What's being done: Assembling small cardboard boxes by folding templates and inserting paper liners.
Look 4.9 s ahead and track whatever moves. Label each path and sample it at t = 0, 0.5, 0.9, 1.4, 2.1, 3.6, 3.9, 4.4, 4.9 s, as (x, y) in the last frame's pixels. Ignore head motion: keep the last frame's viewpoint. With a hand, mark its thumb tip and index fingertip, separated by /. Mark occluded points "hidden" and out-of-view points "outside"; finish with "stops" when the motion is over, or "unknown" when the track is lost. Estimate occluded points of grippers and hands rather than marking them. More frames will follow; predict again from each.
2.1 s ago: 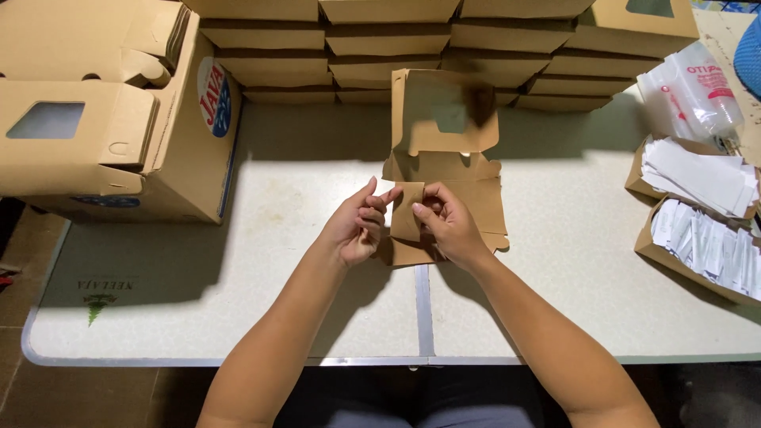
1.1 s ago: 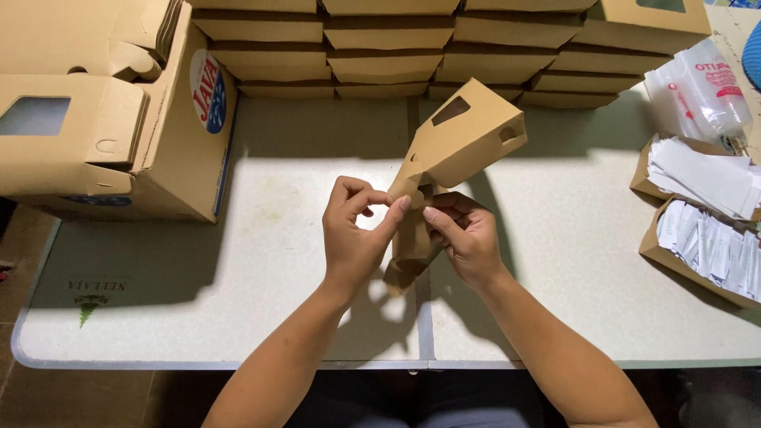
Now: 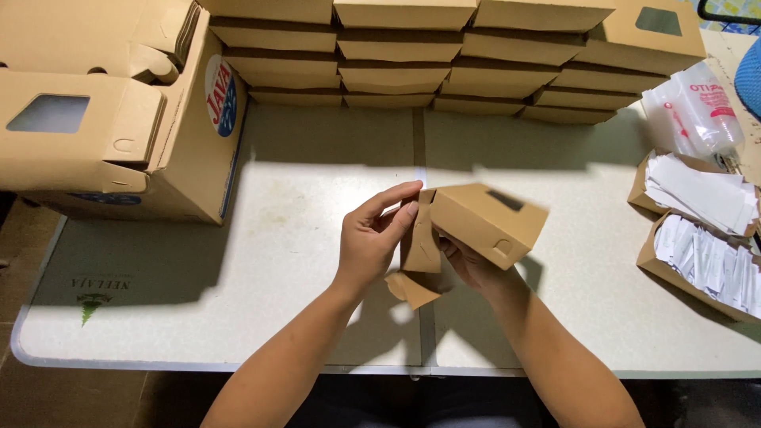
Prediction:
small brown cardboard box with window lid: (449, 232) (462, 172) (437, 173) (423, 170) (421, 170) (396, 167) (399, 193) (413, 207) (427, 263)
left hand: (415, 207)/(416, 184) (403, 217)/(415, 205) (374, 194)/(377, 203) (365, 198)/(360, 215) (379, 202)/(357, 195) (326, 165)/(324, 154) (298, 151)/(303, 181) (323, 151)/(336, 168) (368, 188)/(366, 151)
right hand: (444, 219)/(442, 216) (464, 164)/(456, 162) (402, 181)/(397, 188) (400, 178)/(397, 190) (410, 176)/(404, 183) (389, 232)/(377, 197) (408, 297)/(389, 245) (391, 263)/(382, 261) (404, 187)/(411, 213)

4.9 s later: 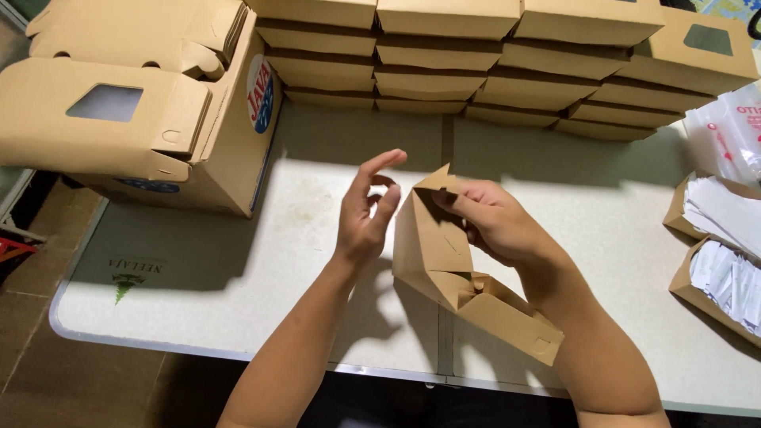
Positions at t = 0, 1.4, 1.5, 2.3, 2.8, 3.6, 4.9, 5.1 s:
small brown cardboard box with window lid: (452, 267) (415, 207) (416, 201) (416, 235) (416, 236) (420, 256) (452, 201) (444, 197)
left hand: (398, 190)/(398, 153) (389, 188)/(397, 199) (391, 187)/(400, 194) (394, 186)/(387, 194) (398, 189)/(387, 201) (405, 188)/(390, 166) (421, 224)/(422, 200) (414, 208)/(411, 205)
right hand: (433, 191)/(438, 217) (416, 213)/(416, 210) (415, 215)/(413, 212) (418, 206)/(414, 222) (418, 208)/(409, 220) (416, 206)/(409, 193) (487, 159)/(489, 143) (457, 176)/(462, 154)

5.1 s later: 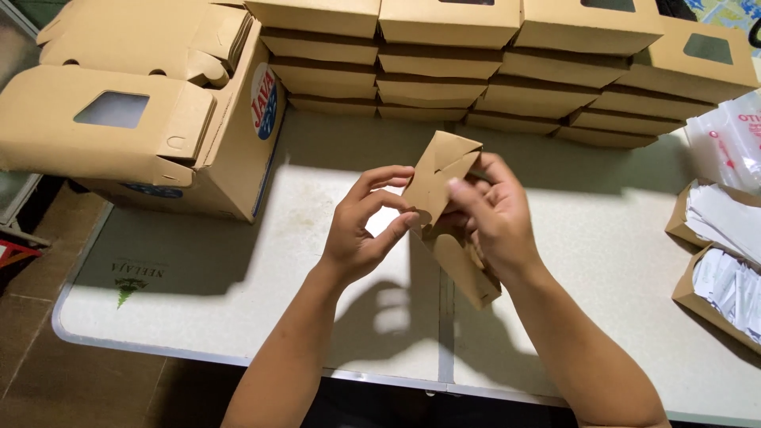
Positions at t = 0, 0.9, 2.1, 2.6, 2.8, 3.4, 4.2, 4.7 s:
small brown cardboard box with window lid: (445, 204) (446, 215) (433, 181) (438, 179) (459, 191) (460, 205) (446, 205) (430, 207)
left hand: (415, 215)/(412, 212) (412, 200)/(399, 191) (336, 154)/(353, 152) (393, 214)/(403, 163) (413, 219)/(416, 166) (418, 205)/(392, 158) (384, 186)/(375, 171) (377, 182)/(374, 171)
right hand: (458, 184)/(462, 162) (435, 194)/(433, 189) (464, 251)/(447, 252) (503, 211)/(488, 208) (521, 198)/(535, 178) (518, 194)/(518, 182) (501, 203)/(509, 184) (621, 171)/(644, 151)

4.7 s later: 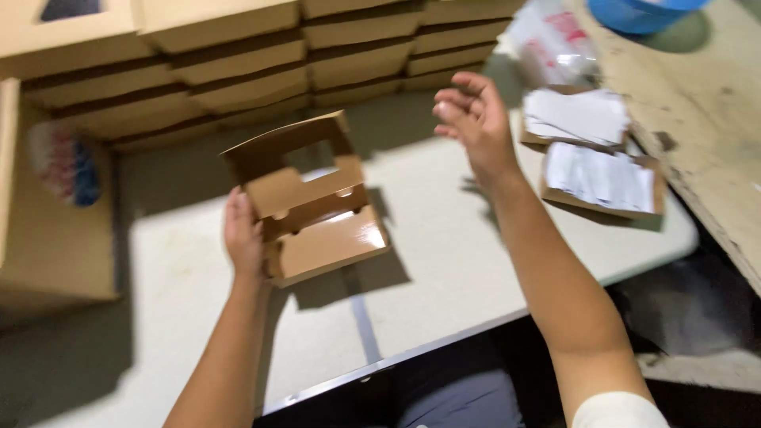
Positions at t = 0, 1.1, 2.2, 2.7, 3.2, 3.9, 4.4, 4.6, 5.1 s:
white paper liner sheet: hidden (560, 93) (316, 241) stops
small white paper strip: hidden hidden hidden hidden (642, 172) (578, 116) (296, 250) (294, 253) (306, 253)
left hand: (240, 197)/(237, 186) (241, 198)/(237, 189) (247, 202)/(241, 184) (242, 206)/(241, 193) (249, 201)/(252, 186) (245, 207)/(245, 191) stops
right hand: (443, 106)/(458, 80) (599, 97)/(596, 96) (322, 252)/(325, 247) (592, 145)/(591, 125) (638, 183)/(641, 187) (572, 135)/(583, 133) (308, 259)/(310, 252) (301, 255)/(300, 246) (367, 167)/(368, 140)

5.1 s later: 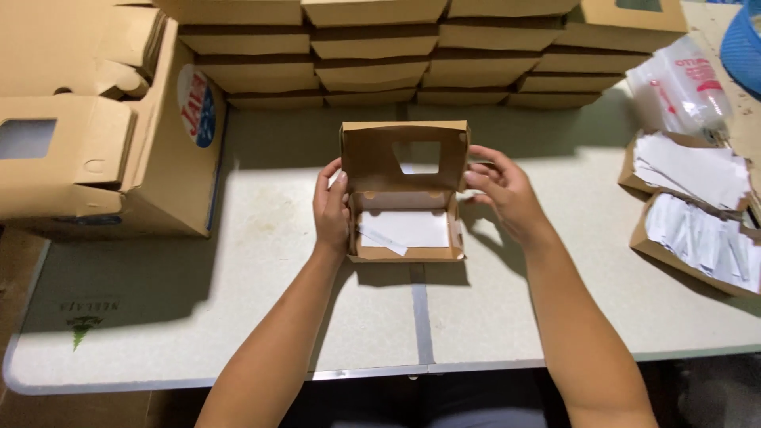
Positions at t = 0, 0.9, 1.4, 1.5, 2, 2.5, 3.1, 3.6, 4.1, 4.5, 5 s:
small brown cardboard box with window lid: (404, 190) (420, 200) (419, 203) (417, 203) (407, 191) (402, 192) (418, 154) (406, 163) (406, 156) stops
left hand: (340, 180)/(342, 164) (349, 202)/(367, 169) (342, 225)/(366, 175) (348, 241)/(358, 163) (378, 202)/(359, 159) (379, 190)/(361, 159) (425, 229)/(416, 188) (391, 198)/(395, 180) (390, 197)/(395, 183) (391, 195)/(397, 183) (396, 194)/(397, 184)
right hand: (469, 173)/(473, 148) (479, 196)/(469, 169) (487, 199)/(468, 186) (486, 193)/(468, 173) (426, 221)/(423, 172) (423, 213)/(418, 173) (439, 182)/(435, 151) (436, 193)/(422, 183) (423, 193)/(418, 185) stops

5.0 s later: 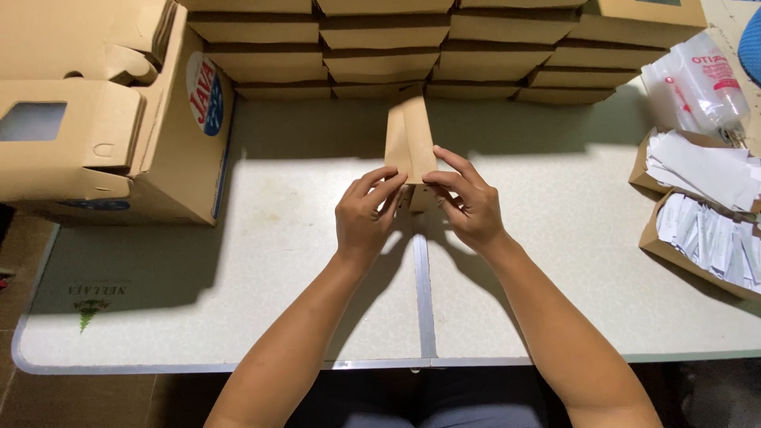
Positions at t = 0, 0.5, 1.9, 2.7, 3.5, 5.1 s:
small brown cardboard box with window lid: (410, 146) (408, 146) (439, 133) outside outside hidden
flat cardboard box template with window: (57, 136) (57, 136) (57, 136) (57, 136) (57, 136) (39, 110)
left hand: (403, 187)/(405, 178) (399, 185)/(402, 176) (410, 189)/(398, 165) (412, 201)/(413, 197) (390, 185)/(393, 187) (366, 192)/(369, 193)
right hand: (436, 187)/(427, 182) (439, 183)/(430, 178) (488, 155)/(510, 124) outside outside (46, 176)/(43, 161)

